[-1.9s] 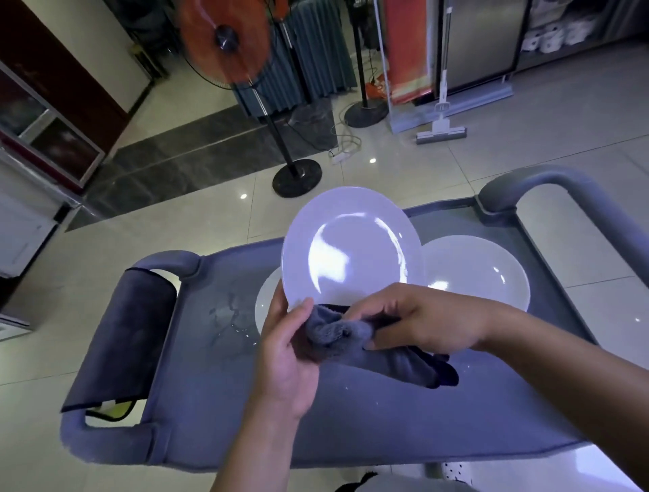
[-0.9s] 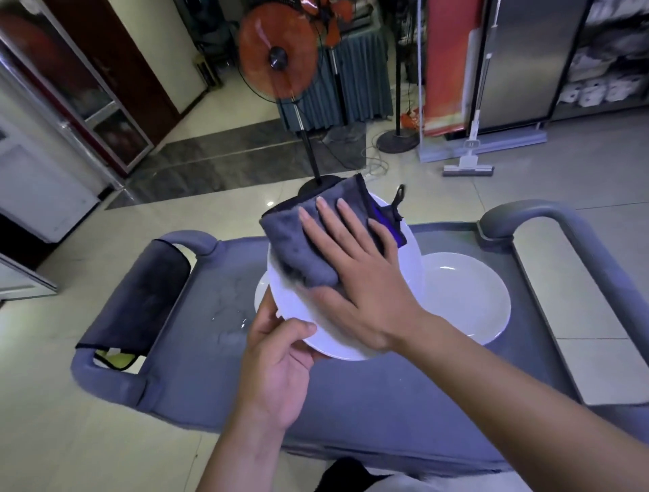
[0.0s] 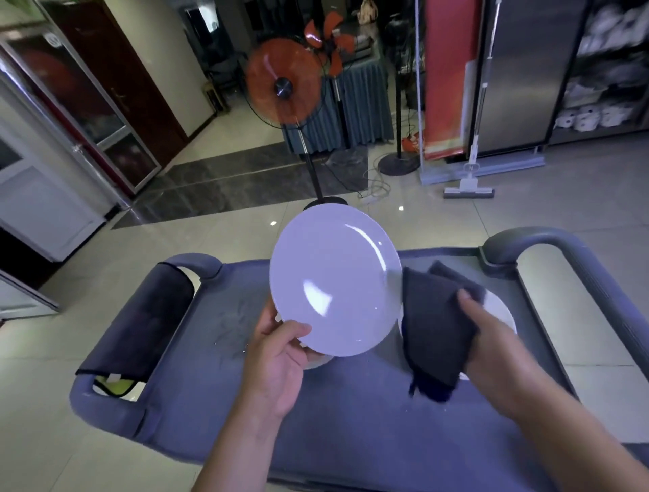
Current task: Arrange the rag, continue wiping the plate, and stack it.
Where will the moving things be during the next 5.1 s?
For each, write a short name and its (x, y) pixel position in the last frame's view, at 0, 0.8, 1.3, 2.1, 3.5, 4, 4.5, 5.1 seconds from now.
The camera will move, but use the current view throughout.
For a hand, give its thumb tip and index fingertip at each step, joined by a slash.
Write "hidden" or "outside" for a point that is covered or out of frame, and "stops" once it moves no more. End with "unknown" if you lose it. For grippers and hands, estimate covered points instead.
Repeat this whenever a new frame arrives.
white round plate: (336, 280) (307, 269) (308, 292) (334, 315) (384, 337) (353, 303) (369, 301) (336, 329)
dark gray rag: (438, 327) (325, 298) (429, 375) (334, 329) (438, 292) (353, 318) (390, 357) (456, 383)
left hand: (310, 327)/(306, 281) (279, 331)/(278, 291) (281, 346)/(273, 295) (309, 373)/(317, 297) (380, 396)/(385, 357) (384, 373)/(383, 310) (356, 330)/(370, 318) (290, 329)/(309, 317)
right hand: (452, 289)/(431, 291) (315, 355)/(290, 297) (438, 320)/(417, 327) (312, 376)/(315, 306) (426, 289)/(420, 261) (352, 359)/(333, 308) (409, 411)/(368, 374) (463, 355)/(454, 347)

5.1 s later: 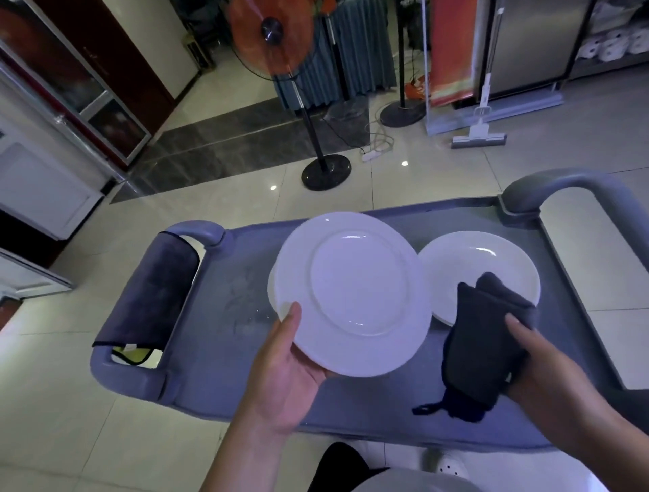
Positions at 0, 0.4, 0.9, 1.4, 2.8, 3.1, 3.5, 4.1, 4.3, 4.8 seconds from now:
white round plate: (353, 294) (298, 297) (262, 299) (195, 292) (184, 288) (178, 287) (202, 287) (192, 291) (193, 280) (202, 284)
dark gray rag: (485, 343) (399, 309) (227, 254) (266, 225) (244, 258) (229, 308) (193, 278) (259, 330) (292, 340) (227, 306)
left hand: (303, 297)/(322, 283) (280, 349)/(294, 305) (230, 344)/(259, 301) (147, 333)/(202, 293) (172, 339)/(182, 302) (178, 330)/(173, 296) (196, 334)/(204, 298) (187, 324)/(181, 292) (186, 319)/(184, 286) (186, 295)/(222, 276)
right hand: (495, 314)/(481, 305) (414, 287)/(394, 273) (222, 304)/(202, 268) (275, 246)/(262, 240) (226, 283)/(250, 247) (221, 330)/(229, 295) (183, 299)/(188, 261) (248, 340)/(262, 333) (301, 320)/(296, 316) (238, 342)/(222, 292)

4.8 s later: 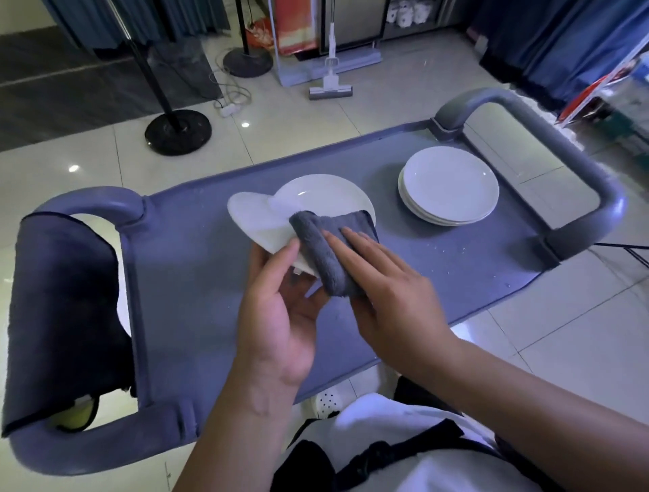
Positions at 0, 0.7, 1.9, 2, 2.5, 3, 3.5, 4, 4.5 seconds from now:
white round plate: (287, 231) (371, 236) (300, 231) (306, 232) (332, 230) (322, 230) (335, 246) (351, 248) (447, 227)
dark gray rag: (335, 249) (428, 315) (401, 308) (419, 276) (304, 251) (353, 284) (498, 245) (459, 289) (459, 294)
left hand: (302, 242)/(298, 218) (333, 287)/(326, 214) (285, 294)/(265, 223) (290, 292)/(271, 222) (328, 301)/(326, 250) (304, 269)/(291, 217) (314, 282)/(313, 243) (331, 280)/(335, 244) (435, 240)/(418, 214)
right hand: (361, 285)/(330, 231) (433, 277)/(423, 257) (417, 253)/(395, 265) (436, 222)/(416, 231) (289, 301)/(258, 261) (355, 324)/(332, 283) (499, 263)/(491, 254) (439, 320)/(437, 287) (507, 205)/(493, 215)

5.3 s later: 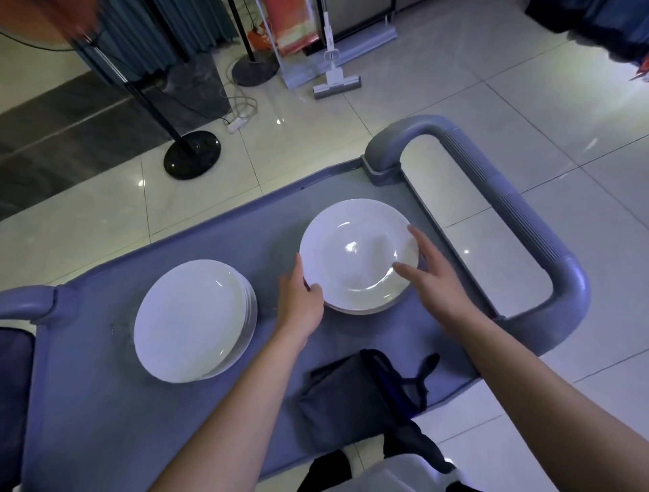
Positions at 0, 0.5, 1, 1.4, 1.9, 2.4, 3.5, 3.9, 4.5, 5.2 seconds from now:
white round plate: (192, 321) (192, 321) (192, 321) (186, 322) (124, 318) (78, 339) (164, 358) (173, 364) (184, 366) (195, 359)
left hand: (311, 289)/(318, 256) (311, 292)/(306, 255) (175, 347)/(145, 328) (159, 370)/(131, 337) (123, 379)/(112, 341) (108, 388)/(115, 368) (124, 401)/(127, 358) (139, 408)/(129, 370) (151, 410)/(143, 373) (156, 403)/(163, 354)
right hand: (390, 267)/(404, 227) (378, 292)/(388, 241) (265, 336)/(266, 296) (235, 316)/(243, 304) (143, 318)/(134, 285) (50, 353)/(11, 315) (353, 398)/(335, 372) (346, 401)/(333, 376) (349, 371)/(339, 362) (336, 383)/(330, 353)

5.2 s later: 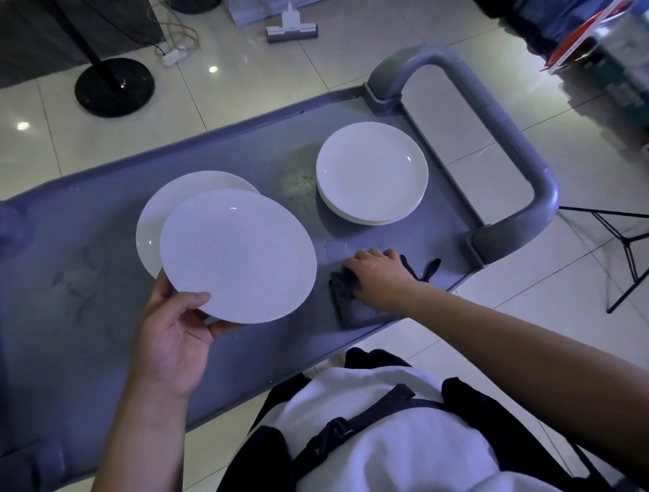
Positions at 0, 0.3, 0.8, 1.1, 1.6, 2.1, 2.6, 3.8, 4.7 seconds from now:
dark gray rag: (373, 294) (376, 291) (378, 293) (356, 272) (311, 289) (193, 194) (163, 278) (391, 173) (393, 182)
white round plate: (238, 256) (229, 253) (229, 247) (219, 242) (172, 264) (199, 245) (186, 216) (305, 186) (335, 154)
left hand: (206, 296)/(204, 250) (197, 295)/(193, 248) (192, 285)/(193, 235) (188, 288)/(182, 228) (151, 318)/(144, 260) (187, 310)/(158, 217) (74, 254)/(177, 231) (291, 258)/(252, 184) (326, 267)/(293, 171)
right hand: (357, 287)/(346, 265) (357, 328)/(357, 297) (363, 327)/(359, 301) (377, 275)/(380, 285) (346, 247)/(332, 250) (210, 163)/(213, 178) (174, 273)/(143, 279) (388, 164)/(370, 161) (369, 262)/(333, 215)

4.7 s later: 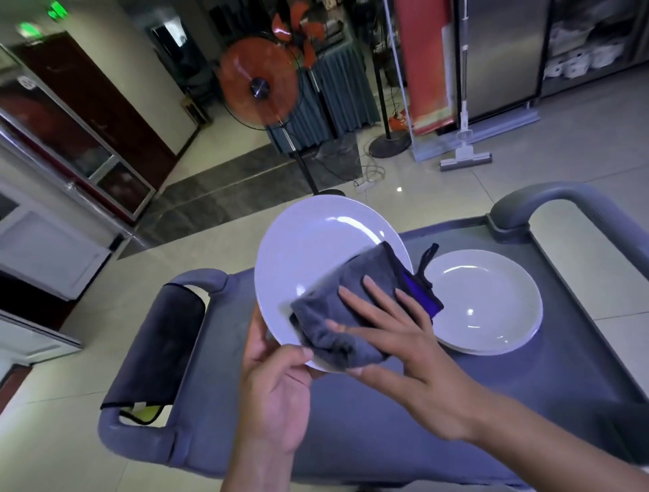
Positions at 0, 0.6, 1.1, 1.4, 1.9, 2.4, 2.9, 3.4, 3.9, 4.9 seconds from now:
dark gray rag: (363, 306) (470, 305) (341, 253) (380, 250) (381, 359) (365, 282) (344, 313) (434, 319) (416, 338) (245, 355)
white round plate: (335, 282) (332, 280) (366, 282) (350, 300) (329, 285) (371, 303) (329, 301) (362, 321) (327, 329) (223, 315)
left hand: (315, 354)/(300, 289) (310, 346)/(291, 283) (345, 342)/(333, 282) (324, 360)/(312, 297) (310, 343)/(299, 287) (358, 356)/(345, 292) (344, 368)/(335, 294) (297, 318)/(311, 307) (308, 367)/(304, 329) (205, 351)/(233, 340)
right hand: (349, 362)/(323, 320) (473, 283)/(460, 269) (312, 301)/(312, 231) (362, 287)/(354, 236) (385, 340)/(360, 325) (334, 302)/(336, 256) (328, 354)/(321, 322) (414, 312)/(406, 295) (421, 311)/(405, 306) (251, 399)/(232, 363)

